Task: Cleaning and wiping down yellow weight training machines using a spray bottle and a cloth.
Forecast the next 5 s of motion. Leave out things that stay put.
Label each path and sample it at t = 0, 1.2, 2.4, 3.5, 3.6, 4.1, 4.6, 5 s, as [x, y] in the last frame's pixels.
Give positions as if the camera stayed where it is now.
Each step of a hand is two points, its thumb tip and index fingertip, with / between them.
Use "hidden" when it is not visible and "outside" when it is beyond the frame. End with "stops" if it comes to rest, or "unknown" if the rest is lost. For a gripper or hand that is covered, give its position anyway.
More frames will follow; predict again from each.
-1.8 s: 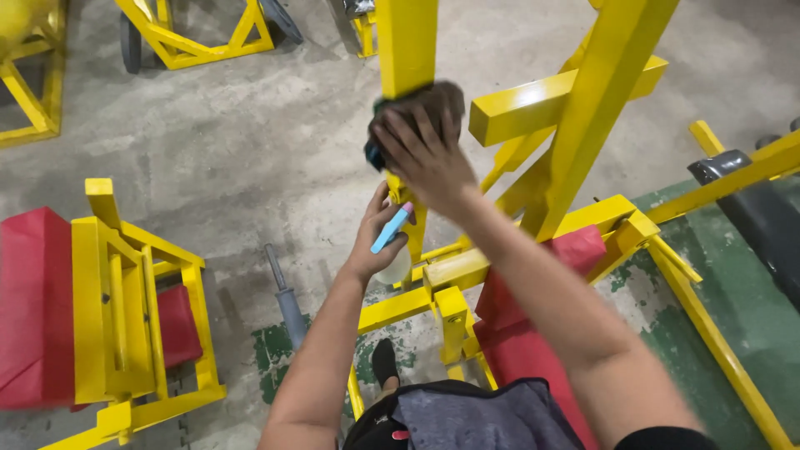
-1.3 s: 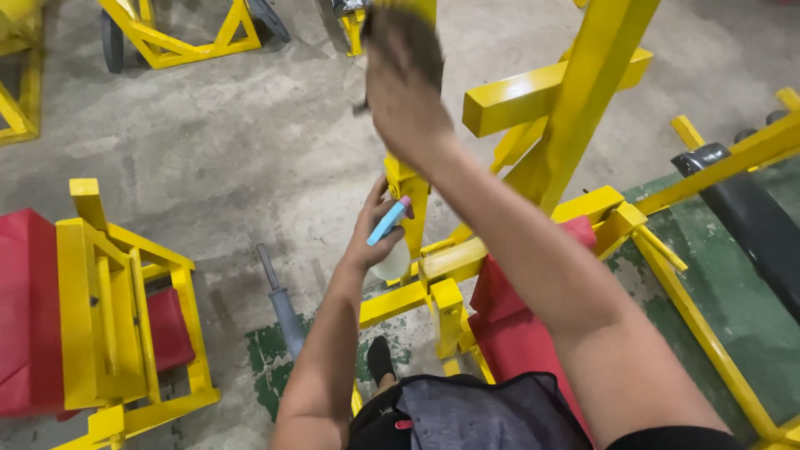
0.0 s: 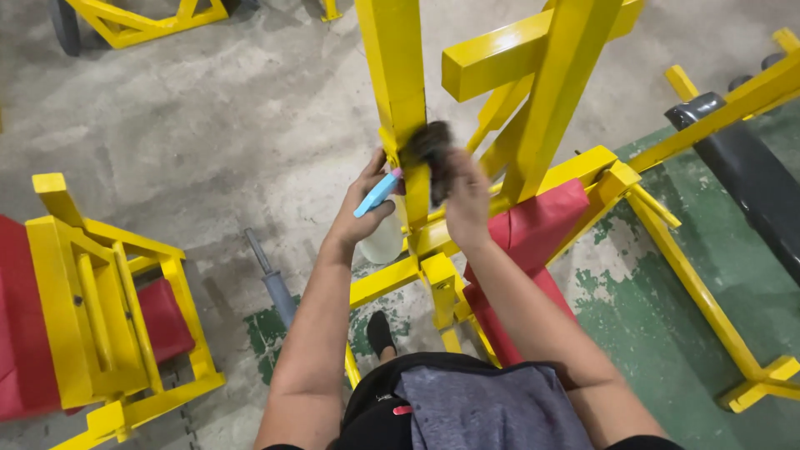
black cloth: [430, 156] [428, 152] [513, 337] [533, 318] [577, 337] [556, 423] outside outside
spray bottle with blue trigger head: [379, 210] [368, 196] [491, 347] [521, 340] [522, 341] [540, 382] outside outside
left hand: [387, 206]/[402, 188] [376, 195]/[389, 178] [495, 349]/[503, 324] [528, 346]/[540, 337] [528, 347]/[542, 340] [541, 397]/[557, 385] outside outside
right hand: [444, 171]/[426, 164] [445, 158]/[427, 151] [532, 331]/[522, 326] [516, 331]/[526, 306] [559, 343]/[571, 321] [569, 432]/[558, 427] outside outside

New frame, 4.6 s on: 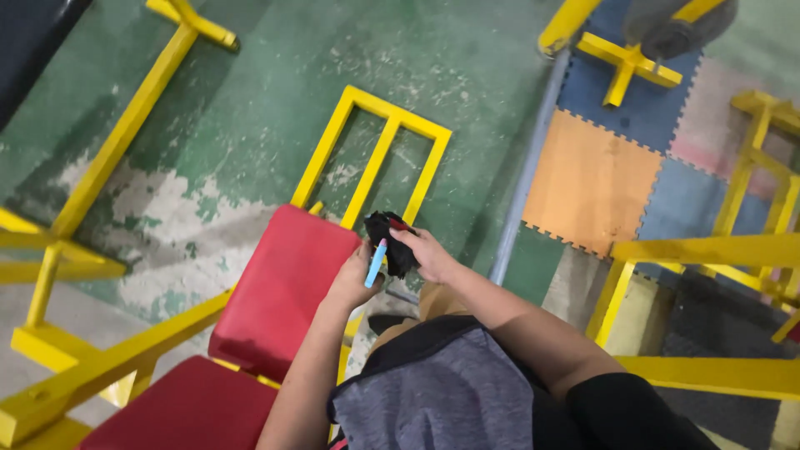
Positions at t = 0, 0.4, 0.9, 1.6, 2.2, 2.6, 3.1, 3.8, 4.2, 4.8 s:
black cloth: [391, 243] [426, 191] [510, 131] [610, 117] [621, 108] [628, 110] [683, 157] [705, 147] [701, 124] outside
spray bottle with blue trigger head: [374, 269] [397, 226] [475, 165] [565, 130] [577, 113] [589, 100] [638, 122] [672, 117] [688, 82] outside
left hand: [378, 274]/[368, 236] [406, 232]/[395, 186] [482, 167]/[476, 124] [574, 141]/[590, 107] [583, 124]/[612, 82] [589, 108]/[627, 82] [632, 131]/[680, 129] [660, 127]/[734, 120] [678, 96]/[754, 82] [796, 181]/outside
right hand: [393, 230]/[382, 233] [427, 177]/[412, 175] [517, 119]/[498, 120] [626, 108]/[599, 104] [641, 99]/[618, 93] [647, 106]/[628, 98] [715, 163]/[682, 153] [740, 173]/[735, 138] [725, 146]/[731, 115] outside

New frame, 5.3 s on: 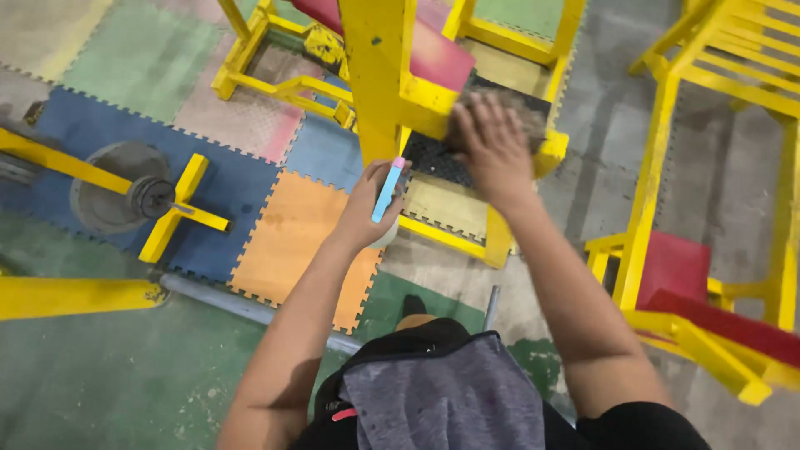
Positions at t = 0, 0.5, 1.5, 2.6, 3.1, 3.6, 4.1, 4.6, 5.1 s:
black cloth: [498, 122] [448, 107] [534, 188] [537, 119] [554, 143] [522, 187] [508, 209] [500, 227] [492, 206]
spray bottle with blue trigger head: [386, 200] [415, 176] [459, 155] [462, 155] [462, 150] [464, 152] stops
left hand: [401, 199]/[408, 165] [420, 178]/[424, 140] [472, 157]/[490, 99] [467, 159]/[486, 90] [472, 156]/[489, 97] [475, 159]/[491, 100] [474, 159]/[494, 99] [477, 151]/[488, 98] [470, 154]/[489, 100]
right hand: [457, 159]/[461, 104] [441, 131]/[459, 94] [564, 143]/[530, 147] [512, 140]/[519, 112] [534, 173]/[562, 146] [541, 175]/[526, 170] [526, 178]/[503, 173] [531, 204]/[510, 193] [515, 188]/[500, 176]

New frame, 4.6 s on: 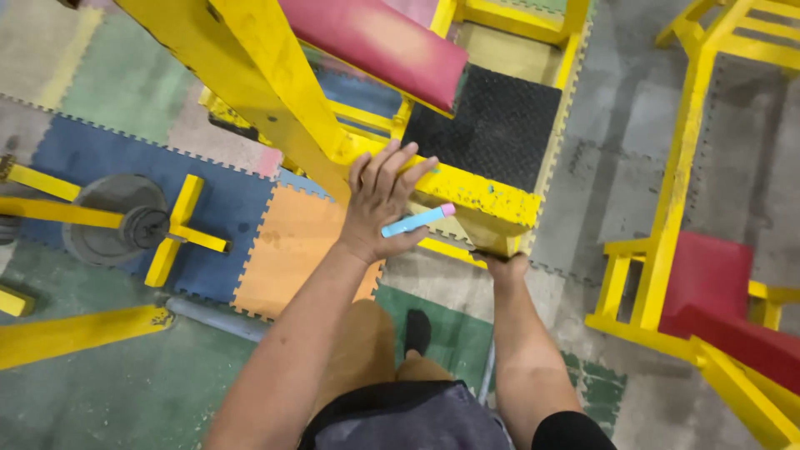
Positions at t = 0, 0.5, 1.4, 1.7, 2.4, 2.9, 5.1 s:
black cloth: [491, 256] [474, 245] [479, 187] [439, 170] [458, 133] [260, 55] hidden
spray bottle with blue trigger head: [412, 225] [412, 228] [406, 236] [398, 239] [274, 207] [275, 191] [266, 193]
left hand: [429, 216]/[431, 161] [421, 220]/[431, 166] [417, 239]/[405, 170] [411, 236]/[396, 169] [280, 193]/[267, 156] [286, 187]/[237, 123] [276, 185]/[255, 132]
right hand: [525, 232]/[502, 217] [499, 225]/[481, 211] [470, 212]/[477, 183] [443, 189]/[442, 162] [472, 140]/[468, 124] [273, 109]/[234, 51] unknown

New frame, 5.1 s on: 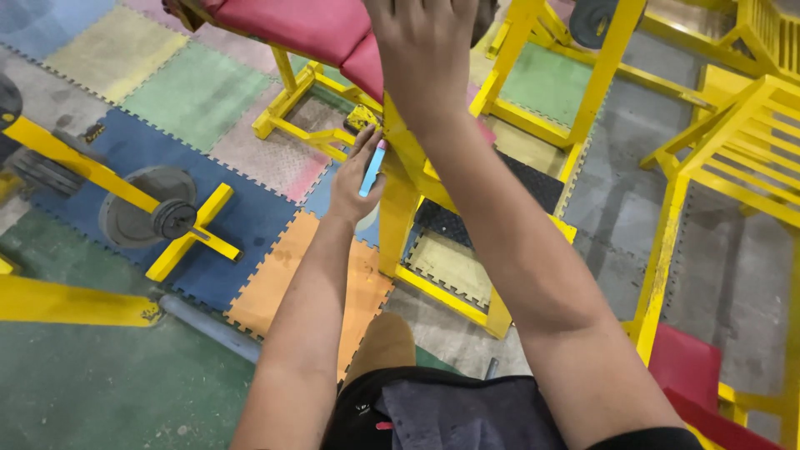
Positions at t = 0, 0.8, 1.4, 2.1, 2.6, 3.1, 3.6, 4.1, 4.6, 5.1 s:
black cloth: hidden [436, 159] [545, 207] [527, 198] [530, 203] [557, 207] [527, 307] [547, 321] [577, 299] [603, 317]
spray bottle with blue trigger head: [370, 179] [391, 194] [497, 241] [495, 246] [489, 245] [484, 238] [490, 291] [507, 320] [540, 307] [567, 309]
left hand: [378, 175]/[380, 131] [400, 188]/[388, 137] [506, 233]/[510, 185] [500, 243]/[526, 197] [496, 238]/[521, 200] [490, 240]/[519, 201] [501, 294]/[531, 284] [518, 333]/[532, 330] [548, 319]/[551, 315] [568, 321]/[564, 313]

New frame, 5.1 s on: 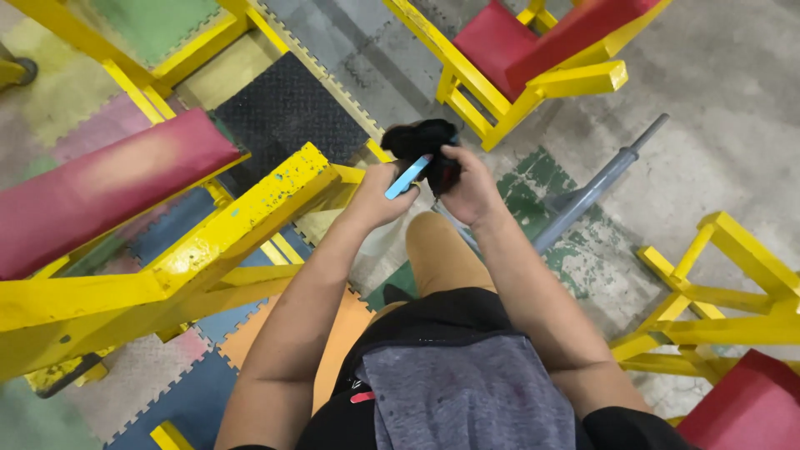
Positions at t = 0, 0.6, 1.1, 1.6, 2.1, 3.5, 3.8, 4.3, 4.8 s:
black cloth: [424, 150] [388, 115] [419, 14] outside outside outside outside outside outside
spray bottle with blue trigger head: [404, 184] [385, 160] [426, 51] outside outside outside outside outside outside
left hand: [415, 190]/[407, 187] [397, 162]/[384, 143] [434, 56]/[418, 43] outside outside outside outside outside outside
right hand: [444, 149]/[436, 145] [412, 105]/[390, 100] [435, 0]/[417, 7] outside outside outside outside outside outside

